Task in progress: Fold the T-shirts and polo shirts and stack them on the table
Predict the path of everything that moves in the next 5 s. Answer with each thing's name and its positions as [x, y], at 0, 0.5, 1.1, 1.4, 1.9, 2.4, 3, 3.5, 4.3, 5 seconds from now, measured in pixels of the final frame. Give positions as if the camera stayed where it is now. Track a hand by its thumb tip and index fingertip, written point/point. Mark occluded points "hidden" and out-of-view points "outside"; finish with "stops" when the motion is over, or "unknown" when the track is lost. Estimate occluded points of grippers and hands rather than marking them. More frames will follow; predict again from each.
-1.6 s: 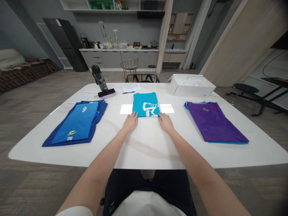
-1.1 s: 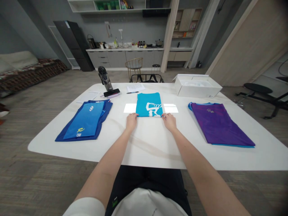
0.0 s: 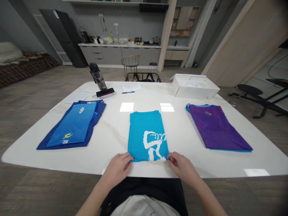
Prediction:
turquoise T-shirt with white graphic: [147, 134] [148, 134] [148, 132] [157, 131] [221, 145] [235, 139] [216, 125] [211, 125] stops
left hand: [130, 162]/[135, 162] [134, 123]/[132, 116] [138, 114]/[138, 112] [148, 110]/[150, 107] [212, 118]/[212, 115] [208, 114]/[208, 112] [205, 115]/[206, 107] [213, 131]/[207, 121] [136, 131]/[139, 129] [73, 124]/[75, 124]
right hand: [169, 160]/[168, 161] [158, 119]/[161, 118] [159, 117]/[161, 116] [174, 119]/[177, 110] [255, 135]/[247, 131] [246, 119]/[241, 117] [215, 110]/[216, 105] [216, 125]/[216, 119] [146, 131]/[144, 130] [86, 122]/[86, 121]

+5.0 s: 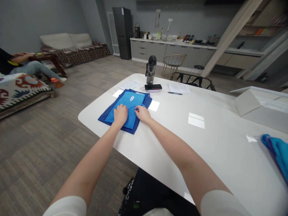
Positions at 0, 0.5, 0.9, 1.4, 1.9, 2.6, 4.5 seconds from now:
blue Yantai Marathon T-shirt: [127, 108] [134, 105] [171, 113] [206, 126] [200, 135] [196, 138] [193, 134]
left hand: [127, 109]/[127, 110] [144, 110]/[144, 109] [181, 119]/[176, 113] [210, 140]/[212, 133] [205, 126]/[200, 125] [205, 121]/[202, 124] [193, 107]/[198, 107]
right hand: [135, 111]/[135, 110] [148, 110]/[146, 110] [200, 127]/[200, 127] [217, 138]/[221, 143] [201, 142]/[205, 141] [209, 133]/[207, 129] unknown

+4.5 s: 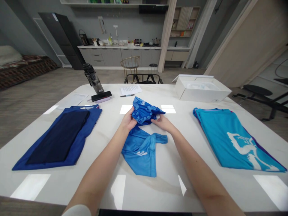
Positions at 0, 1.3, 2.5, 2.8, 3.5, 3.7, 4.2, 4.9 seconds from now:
blue Yantai Marathon T-shirt: [143, 132] [145, 128] [151, 121] [151, 122] [151, 122] [150, 123] [146, 126] [148, 136]
left hand: [134, 107]/[139, 106] [106, 108]/[105, 104] [140, 106]/[136, 103] [143, 109]/[144, 106] [155, 132]/[157, 131] [148, 138]/[149, 138] [132, 161]/[135, 162] [138, 163]/[134, 160]

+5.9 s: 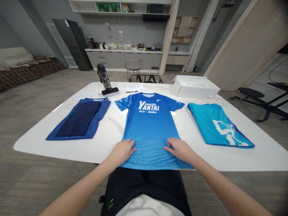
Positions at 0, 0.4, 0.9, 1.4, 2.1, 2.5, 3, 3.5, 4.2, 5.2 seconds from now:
left hand: [135, 148]/[132, 147] [137, 139]/[135, 137] [147, 151]/[148, 139] [149, 149]/[149, 137] [141, 115]/[138, 108] [134, 100]/[130, 99] [133, 98]/[128, 96] [145, 96]/[142, 95] [145, 95]/[142, 92] [147, 98]/[145, 96]
right hand: [165, 147]/[169, 147] [163, 137]/[166, 139] [158, 149]/[157, 138] [161, 146]/[159, 135] [161, 117]/[162, 111] [164, 100]/[168, 99] [165, 98]/[169, 97] [151, 97]/[155, 95] [152, 94]/[156, 92] [152, 101]/[154, 99]

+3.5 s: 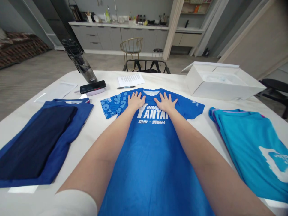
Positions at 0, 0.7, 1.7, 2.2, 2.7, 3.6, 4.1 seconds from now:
left hand: [145, 96]/[141, 93] [145, 94]/[141, 89] [148, 101]/[145, 96] [153, 119]/[150, 112] [152, 137]/[148, 124] [153, 150]/[148, 133] [150, 122]/[146, 113]
right hand: [155, 98]/[160, 93] [156, 94]/[162, 89] [156, 108]/[159, 102] [155, 115]/[159, 107] unknown

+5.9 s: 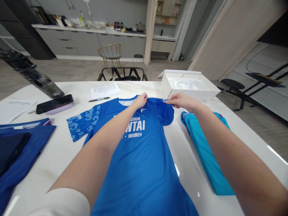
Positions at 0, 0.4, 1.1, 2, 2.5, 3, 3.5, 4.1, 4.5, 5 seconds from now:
blue Yantai Marathon T-shirt: [135, 149] [125, 153] [126, 151] [125, 158] [123, 162] [124, 165] [119, 173] [112, 179] [111, 181] [113, 180]
right hand: [163, 102]/[169, 103] [123, 97]/[125, 98] [140, 103]/[139, 102] [130, 124]/[130, 116] [139, 148]/[139, 141] [161, 180]/[167, 180] outside outside outside outside

